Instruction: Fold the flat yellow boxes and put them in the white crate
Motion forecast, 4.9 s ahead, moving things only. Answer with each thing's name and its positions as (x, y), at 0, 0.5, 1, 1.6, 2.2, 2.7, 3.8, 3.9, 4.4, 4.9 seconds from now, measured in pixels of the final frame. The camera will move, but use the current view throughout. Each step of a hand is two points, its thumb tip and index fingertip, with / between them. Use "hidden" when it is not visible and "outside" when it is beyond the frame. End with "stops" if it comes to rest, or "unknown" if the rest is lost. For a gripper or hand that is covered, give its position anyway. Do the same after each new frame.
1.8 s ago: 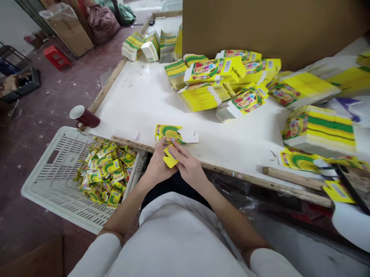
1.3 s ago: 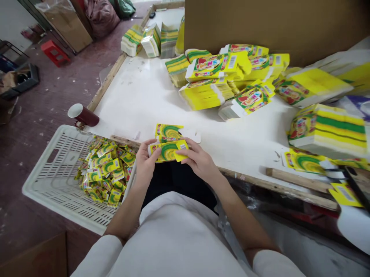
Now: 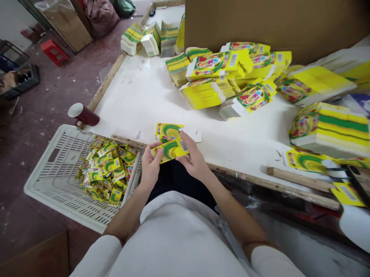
yellow printed box: (171, 149) (107, 165) (104, 159) stops
yellow printed box: (171, 131) (171, 133) (158, 144) (171, 144) (168, 145) (169, 162) (179, 155) (181, 156) (174, 155) (171, 153)
left hand: (164, 149)/(161, 145) (96, 159)/(87, 155) (147, 136)/(161, 133) (164, 144)/(166, 140) (161, 144)/(163, 143) (162, 178)/(168, 142) (180, 167)/(174, 152) (181, 169)/(177, 155) (174, 163)/(169, 144) (172, 162)/(167, 144)
right hand: (176, 156)/(180, 134) (178, 140)/(180, 127) (167, 161)/(170, 146) (176, 152)/(176, 146) (169, 153)/(173, 151) (183, 156)/(172, 157) (180, 153)/(176, 148) (177, 153)/(174, 145) (182, 155)/(173, 141) (182, 159)/(175, 154)

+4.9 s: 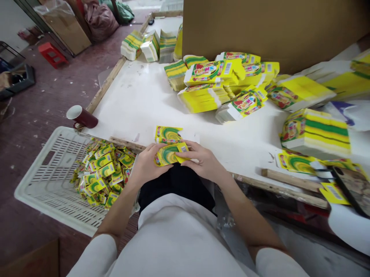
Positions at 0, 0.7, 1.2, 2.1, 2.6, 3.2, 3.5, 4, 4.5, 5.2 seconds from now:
yellow printed box: (172, 154) (122, 158) (104, 171) stops
yellow printed box: (170, 134) (171, 136) (154, 149) (165, 160) (174, 159) (177, 158) (169, 161) (172, 154) (165, 156) (149, 159)
left hand: (171, 164)/(167, 146) (124, 163)/(112, 150) (149, 142)/(167, 136) (174, 180)/(169, 144) (178, 170)/(172, 147) (179, 170)/(174, 156) (178, 170)/(175, 153) (171, 164)/(169, 148) (165, 162)/(163, 151) (148, 168)/(147, 151)
right hand: (182, 161)/(175, 156) (178, 144)/(179, 131) (167, 164)/(167, 152) (180, 161)/(169, 162) (182, 147)/(180, 144) (173, 155)/(171, 151) (168, 168)/(165, 147) (180, 159)/(171, 152) (166, 165)/(167, 147) (162, 166)/(165, 137)

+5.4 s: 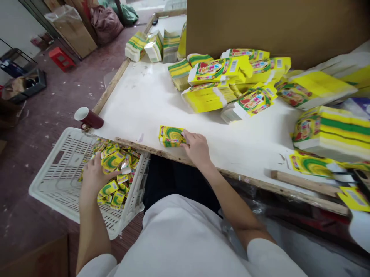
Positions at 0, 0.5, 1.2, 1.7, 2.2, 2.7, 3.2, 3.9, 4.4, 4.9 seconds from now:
yellow printed box: (113, 161) (106, 166) stops
yellow printed box: (173, 136) (158, 150) (170, 147) (171, 167) (179, 153) (182, 161) (176, 159) (173, 156) (172, 150) (172, 155)
left hand: (119, 168)/(103, 152) (149, 144)/(165, 135) (165, 145)/(165, 144) (164, 183)/(173, 147) (181, 167)/(173, 145) (183, 171)/(178, 154) (179, 166)/(179, 150) (173, 165)/(169, 149) (166, 153)/(157, 141) (165, 155)/(161, 146)
right hand: (182, 142)/(181, 131) (171, 163)/(172, 152) (177, 153)/(178, 151) (187, 157)/(177, 160) (185, 155)/(189, 143) (186, 158)/(183, 153) (180, 163)/(173, 146) (181, 162)/(177, 153) (179, 159)/(177, 151) (176, 161)/(178, 141)

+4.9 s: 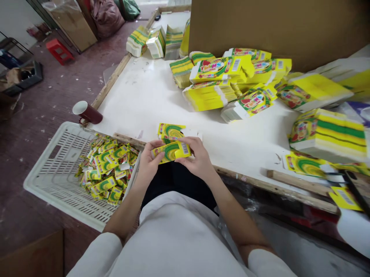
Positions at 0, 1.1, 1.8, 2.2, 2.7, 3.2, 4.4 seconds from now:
yellow printed box: (171, 152) (172, 151) (135, 152) (118, 152) stops
yellow printed box: (173, 131) (173, 131) (172, 133) (150, 145) (168, 143) (173, 147) (182, 159)
left hand: (164, 151)/(161, 143) (165, 153)/(161, 145) (135, 152)/(127, 143) (136, 137)/(154, 137) (157, 140)/(163, 140) (181, 159)/(167, 136) (183, 170)/(181, 153)
right hand: (175, 158)/(178, 138) (174, 147)/(175, 138) (178, 144)/(177, 131) (158, 173)/(158, 151) (179, 149)/(173, 148) (184, 158)/(183, 145) (180, 151)/(176, 147)

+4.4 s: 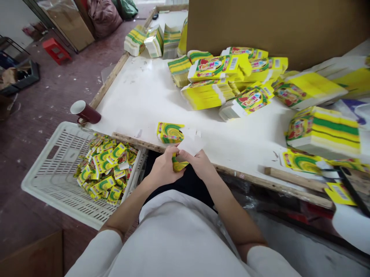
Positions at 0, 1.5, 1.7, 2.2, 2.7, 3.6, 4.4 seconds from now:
yellow printed box: (181, 157) (174, 145) (171, 147) (171, 148) (108, 158) hidden hidden
yellow printed box: (171, 132) (171, 132) (171, 132) (171, 132) (173, 132) (164, 140) (170, 144)
left hand: (182, 169)/(180, 151) (165, 149)/(156, 138) (163, 146)/(152, 136) (166, 149)/(159, 142) (100, 153)/(90, 149) (148, 139)/(161, 134) (177, 156)/(165, 135)
right hand: (179, 150)/(175, 146) (181, 153)/(178, 142) (179, 157)/(175, 146) (176, 156)/(179, 135) (178, 139)/(179, 129) (171, 148)/(168, 140) (182, 158)/(178, 146)

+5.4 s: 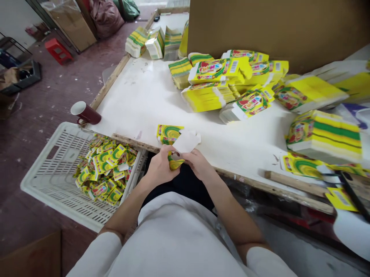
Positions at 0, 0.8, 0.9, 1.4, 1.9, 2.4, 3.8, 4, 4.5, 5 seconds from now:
yellow printed box: (177, 155) (170, 150) (170, 149) (168, 151) (108, 158) hidden hidden hidden hidden hidden
yellow printed box: (169, 134) (169, 134) (169, 134) (169, 134) (171, 135) (153, 146) (174, 157) (176, 154) (174, 155) (171, 150)
left hand: (177, 165)/(173, 150) (164, 150)/(155, 142) (162, 149)/(154, 142) (161, 150)/(157, 145) unknown
right hand: (178, 153)/(172, 149) (177, 156)/(171, 144) (178, 157)/(170, 149) (174, 157)/(174, 135) (180, 140)/(179, 130) (163, 167)/(165, 152) (186, 148)/(170, 151) (179, 156)/(173, 148) (175, 163)/(172, 144) (179, 156)/(174, 148)

